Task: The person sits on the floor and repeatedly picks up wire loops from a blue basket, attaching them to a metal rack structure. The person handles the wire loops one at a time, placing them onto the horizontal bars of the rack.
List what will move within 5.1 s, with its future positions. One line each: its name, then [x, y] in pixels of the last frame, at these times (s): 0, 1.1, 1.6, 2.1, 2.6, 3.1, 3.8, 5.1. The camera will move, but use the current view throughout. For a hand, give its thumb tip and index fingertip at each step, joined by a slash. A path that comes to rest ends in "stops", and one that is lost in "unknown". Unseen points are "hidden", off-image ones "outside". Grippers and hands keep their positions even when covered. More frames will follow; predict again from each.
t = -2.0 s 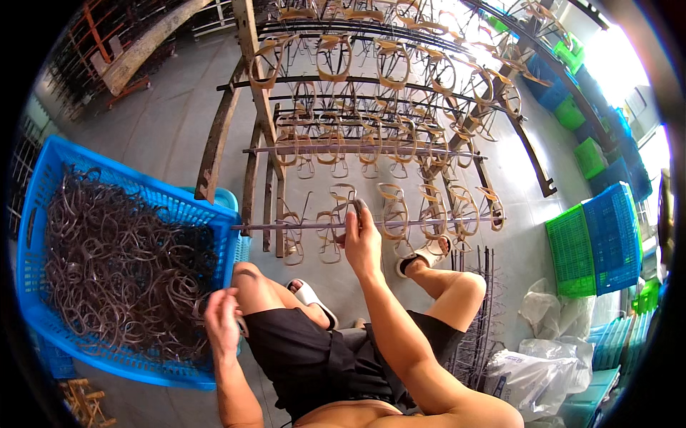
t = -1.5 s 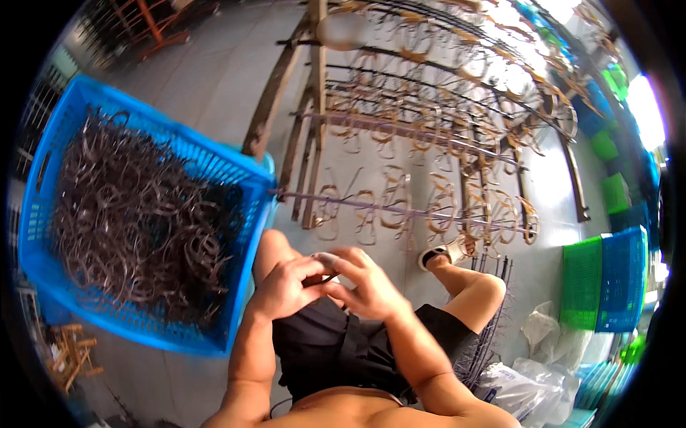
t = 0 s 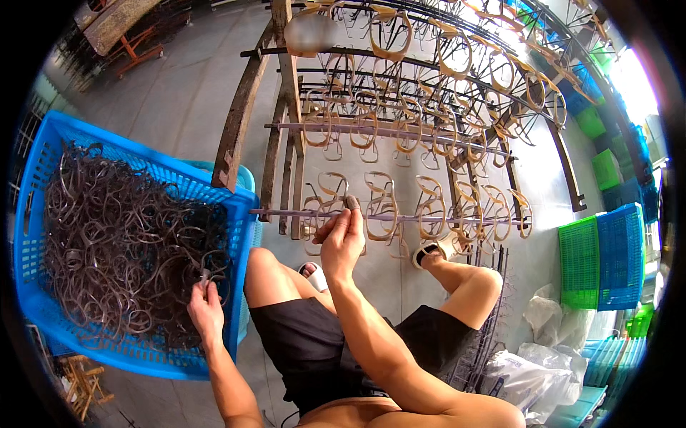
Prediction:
purple pronged rod: [391, 218] [391, 218] [391, 218] [391, 218] [391, 218] [391, 218] [430, 259] [397, 165]
translucent brown eyeglass frame: [333, 203] [330, 199] [333, 201] [323, 199] [329, 200] [375, 206] [391, 246] hidden
left hand: [210, 284]/[207, 282] [216, 279]/[216, 279] [217, 280]/[217, 279] [214, 279]/[215, 277] [217, 281]/[211, 276] [243, 248]/[230, 235] [316, 232]/[315, 225] [336, 250]/[335, 247]
right hand: [345, 210]/[336, 215] [339, 207]/[332, 201] [342, 206]/[337, 197] [322, 207]/[320, 201] [331, 206]/[326, 208] [492, 264]/[496, 259] [525, 266]/[526, 266] [470, 233]/[469, 231]

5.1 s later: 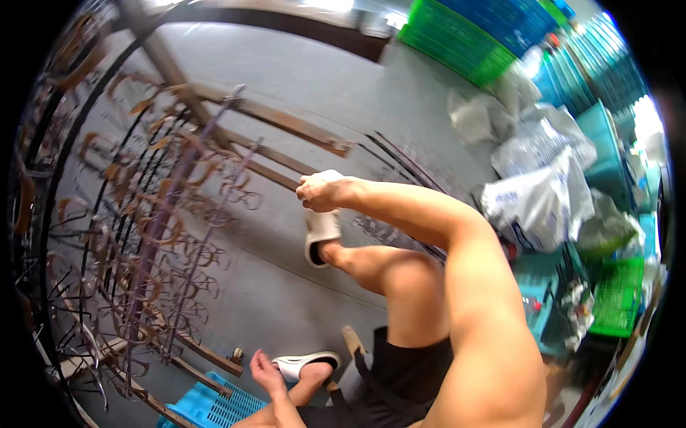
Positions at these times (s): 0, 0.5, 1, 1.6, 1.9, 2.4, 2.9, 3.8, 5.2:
purple pronged rod: hidden [390, 238] [383, 243] [396, 224] [399, 203] [412, 209] [407, 192] [451, 182] [247, 277]
left hand: [260, 357]/[257, 353] [274, 366]/[276, 369] [277, 382]/[270, 376] [285, 382]/[277, 376] [289, 372]/[279, 368] [278, 382]/[273, 376] [276, 388]/[273, 383] outside/[291, 347] outside
right hand: [310, 203]/[306, 199] [475, 284]/[477, 279] [458, 292]/[462, 296] [469, 279]/[471, 287] [466, 273]/[470, 279] [478, 266]/[480, 273] [468, 269]/[469, 271] [584, 290]/[587, 291] [300, 183]/[302, 162]

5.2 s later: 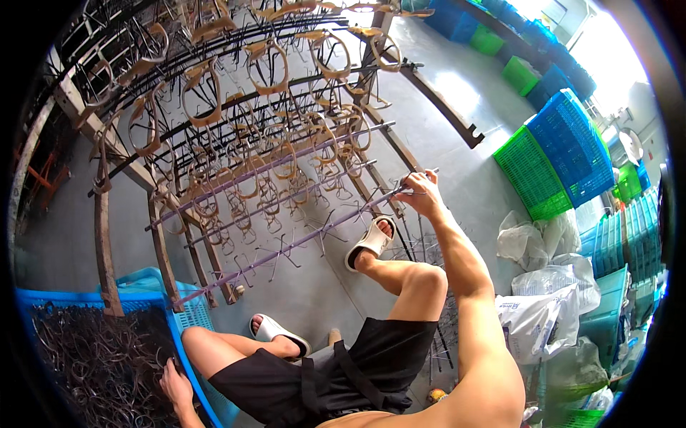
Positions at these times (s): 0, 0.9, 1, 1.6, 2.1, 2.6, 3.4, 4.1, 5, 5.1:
purple pronged rod: [309, 236] [294, 233] [303, 235] stops
translucent brown eyeglass frame: hidden hidden hidden [149, 388] [172, 365] [249, 372] [384, 283] [400, 187] [386, 189] [386, 189]
bunch of translucent eyeglass frames: hidden hidden hidden [146, 408] [157, 391] [201, 352] [281, 304] [317, 321] [311, 327] [312, 327]
left hand: [174, 373]/[167, 362] [133, 374]/[138, 376] [125, 375]/[131, 379] [122, 394]/[128, 394] [144, 393]/[149, 390] [194, 360]/[199, 351] [267, 337]/[265, 327] [296, 332]/[295, 327] stops
right hand: [396, 197]/[404, 187] [412, 190]/[417, 176] [420, 190]/[425, 172] [222, 373]/[215, 364] [169, 363]/[175, 372] [239, 371]/[228, 364] [400, 263]/[383, 265] [422, 188]/[415, 187] [401, 192]/[395, 190] [402, 191]/[396, 189]

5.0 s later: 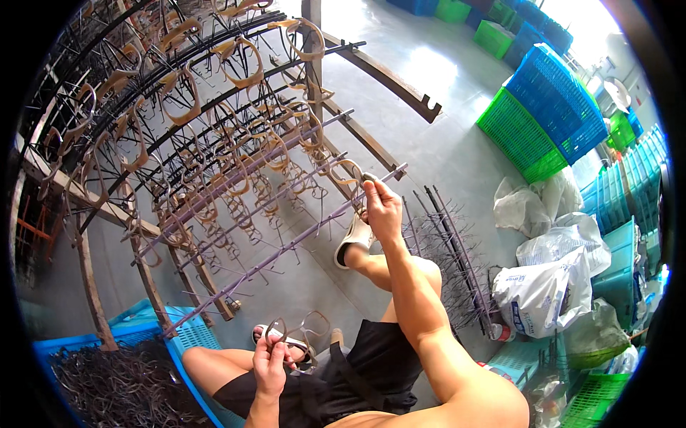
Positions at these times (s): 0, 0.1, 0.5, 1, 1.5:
translucent brown eyeglass frame: [350, 183] [351, 183] [360, 178] [333, 213] [333, 213]
bunch of translucent eyeglass frames: [297, 336] [298, 336] [293, 338] [306, 354] [296, 356]
left hand: [280, 344]/[280, 340] [280, 344]/[281, 340] [276, 348]/[275, 342] [294, 356]/[295, 350] [270, 356]/[274, 350]
right hand: [367, 183]/[362, 182] [368, 182]/[363, 181] [381, 174]/[383, 170] unknown

